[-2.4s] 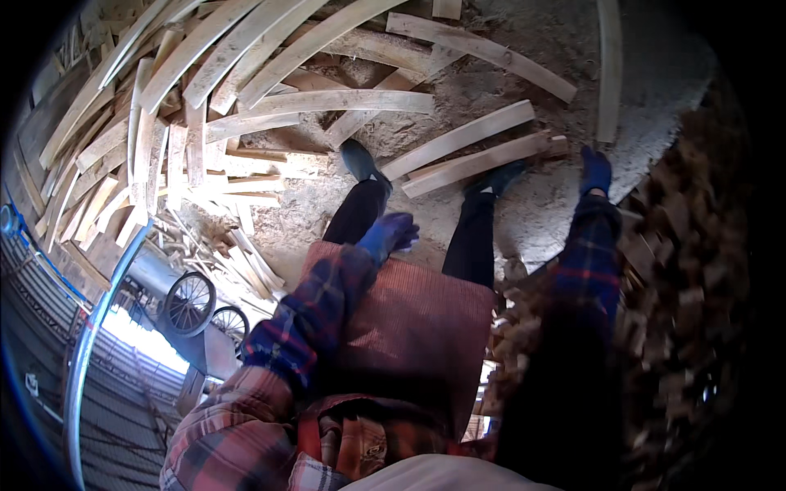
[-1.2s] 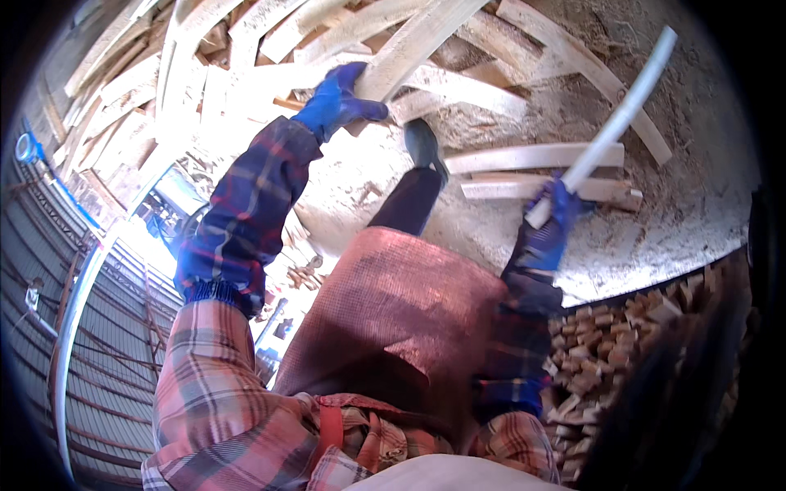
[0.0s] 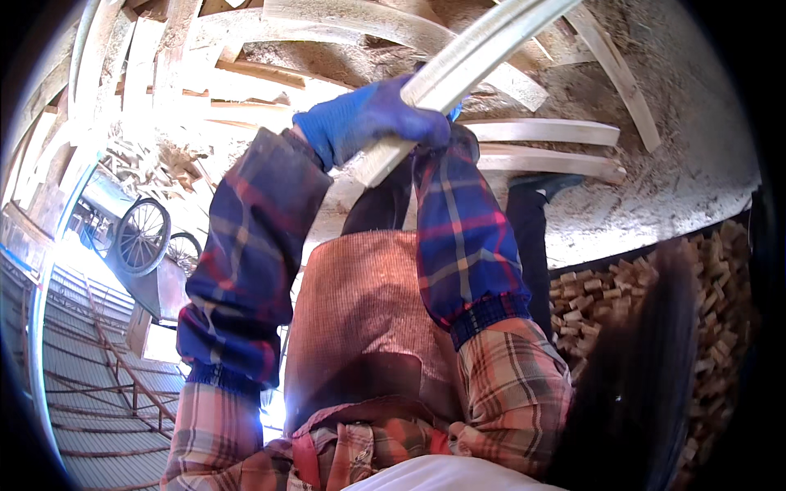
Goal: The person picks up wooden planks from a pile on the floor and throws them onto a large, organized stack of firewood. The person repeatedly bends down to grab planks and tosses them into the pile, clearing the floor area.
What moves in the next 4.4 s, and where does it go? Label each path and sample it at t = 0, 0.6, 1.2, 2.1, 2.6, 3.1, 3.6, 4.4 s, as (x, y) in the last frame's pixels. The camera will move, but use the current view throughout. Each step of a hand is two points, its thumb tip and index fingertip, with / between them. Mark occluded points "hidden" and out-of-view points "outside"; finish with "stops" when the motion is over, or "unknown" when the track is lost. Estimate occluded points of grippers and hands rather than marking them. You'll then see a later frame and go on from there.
curved pale wooden plank: hidden (569, 337) (489, 415) hidden hidden hidden hidden hidden
broad pale wooden plank: (473, 61) (497, 409) (458, 394) hidden hidden hidden hidden hidden
left hand: (448, 134)/(441, 107) (467, 423)/(478, 379) (438, 417)/(450, 400) unknown
right hand: (421, 99)/(425, 85) (580, 346)/(523, 320) (485, 373)/(447, 347) unknown

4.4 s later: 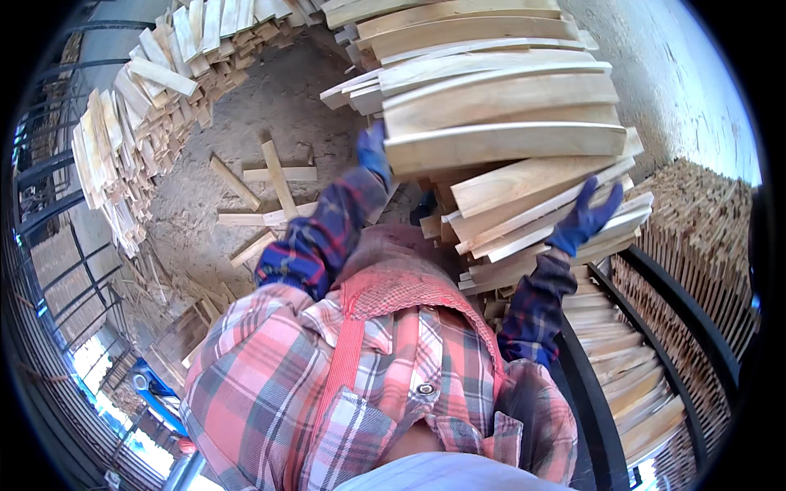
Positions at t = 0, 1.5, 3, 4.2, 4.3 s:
left hand: (379, 120)/(381, 118) outside (289, 257)/(292, 259) (260, 190)/(246, 195) (257, 194)/(245, 198)
right hand: (593, 179)/(613, 179) (506, 106)/(512, 86) (298, 197)/(308, 196) (291, 178)/(291, 163) (287, 181)/(289, 168)

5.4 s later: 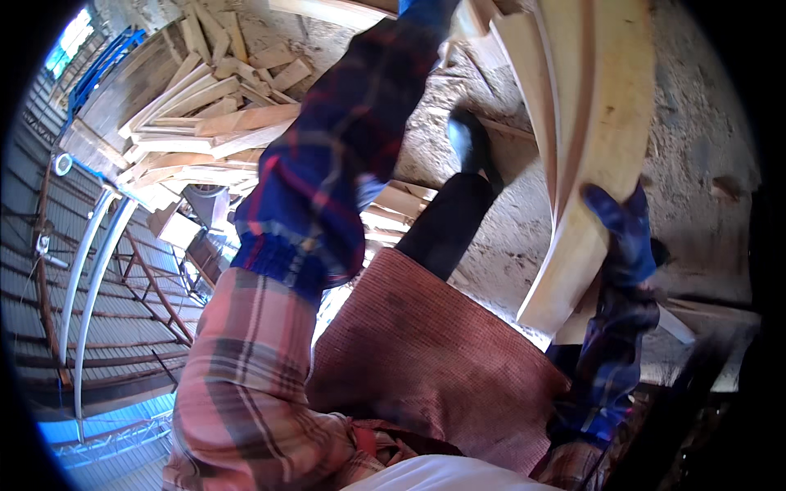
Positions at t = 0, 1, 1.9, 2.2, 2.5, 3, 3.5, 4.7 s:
bunch of yellowish curved planks: (596, 147) (564, 429) hidden hidden hidden hidden hidden hidden
short tan wooden plank: (338, 11) (338, 11) (338, 11) (338, 11) (338, 11) (371, 28) (508, 196) outside
light curved wooden plank: (673, 325) (673, 325) (673, 325) (673, 325) (673, 325) (658, 335) (697, 329) outside
brown wooden plank: (728, 323) (728, 323) (728, 323) (728, 323) (728, 323) (728, 323) (694, 339) outside
left hand: outside (535, 361)/(546, 341) unknown
right hand: (590, 186)/(595, 157) (555, 390)/(567, 340) outside (566, 334)/(562, 327) (614, 273)/(605, 274) (648, 315)/(648, 316) (676, 313)/(676, 304) outside

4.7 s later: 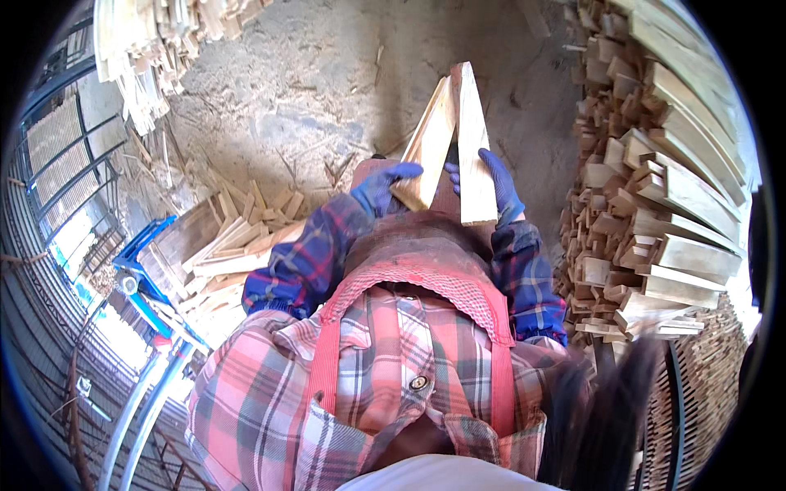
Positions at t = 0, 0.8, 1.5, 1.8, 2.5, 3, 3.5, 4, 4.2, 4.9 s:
short tan wooden plank: (427, 145) outside hidden hidden hidden hidden hidden hidden hidden hidden
light curved wooden plank: (473, 145) outside hidden hidden hidden hidden hidden hidden hidden hidden
brown wooden plank: (479, 153) outside hidden hidden hidden hidden hidden hidden hidden hidden
flat brownish wooden plank: (533, 17) (533, 17) (533, 17) (533, 17) (533, 17) outside outside outside outside hidden
left hand: (422, 172)/(436, 173) outside unknown
right hand: (482, 148)/(458, 159) outside unknown

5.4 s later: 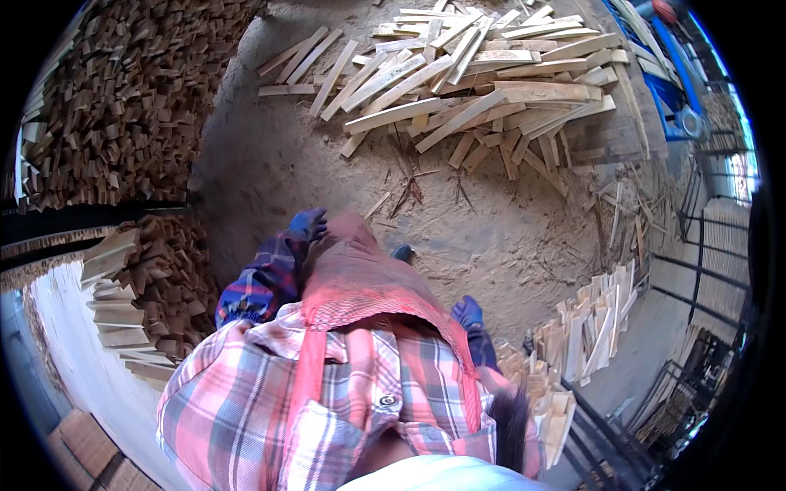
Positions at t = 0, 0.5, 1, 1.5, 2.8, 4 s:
narrow whitish wooden plank: (457, 59) (457, 59) (457, 59) (460, 74) (396, 114) hidden
whitish wooden plank: (472, 50) (472, 50) (472, 50) (486, 60) (400, 100) hidden
left hand: (337, 203)/(340, 209) (322, 165)/(321, 171) (447, 98)/(438, 97) (461, 91)/(453, 89) (415, 148)/(414, 159) unknown
right hand: (476, 298)/(471, 299) (464, 158)/(462, 163) (481, 115)/(480, 119) (475, 87)/(477, 92) (403, 142)/(406, 149) (382, 80)/(387, 85)

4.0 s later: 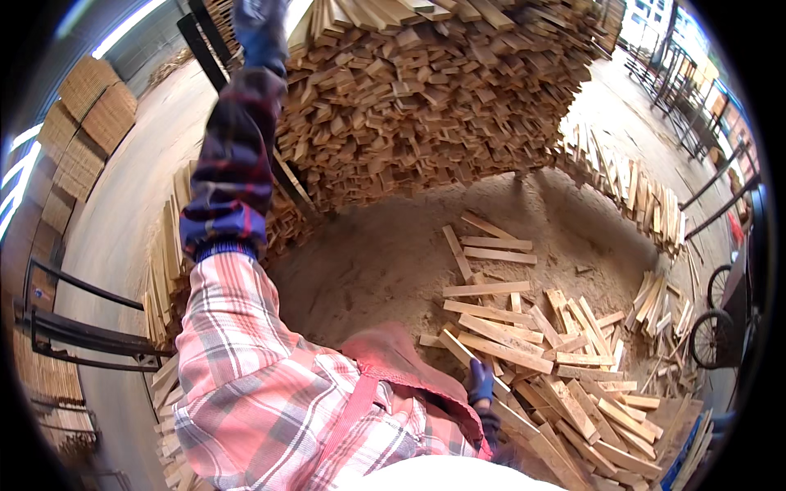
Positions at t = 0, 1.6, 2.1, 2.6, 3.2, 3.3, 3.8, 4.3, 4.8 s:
smooth curved wooden planks: (499, 255) (499, 255) (499, 255) (499, 255) (499, 255) (499, 255) (468, 249) (440, 241) (442, 247)
long pale wooden planks: (486, 290) (486, 290) (486, 290) (486, 290) (486, 290) (486, 290) (464, 304) (447, 282) (449, 256)
left hand: (289, 6)/outside (451, 23)/(449, 10) (477, 210)/(480, 209) (409, 241)/(408, 242) (452, 225)/(458, 215) (454, 231)/(458, 223) (461, 246)/(470, 232) (439, 234)/(437, 246) (439, 247)/(436, 254)
right hand: (470, 362)/(470, 363) (491, 307)/(486, 307) (399, 368)/(394, 367) (409, 335)/(405, 337) (423, 296)/(425, 305) (426, 293)/(428, 304) (443, 264)/(442, 276) (421, 263)/(419, 267) (439, 248)/(436, 254)

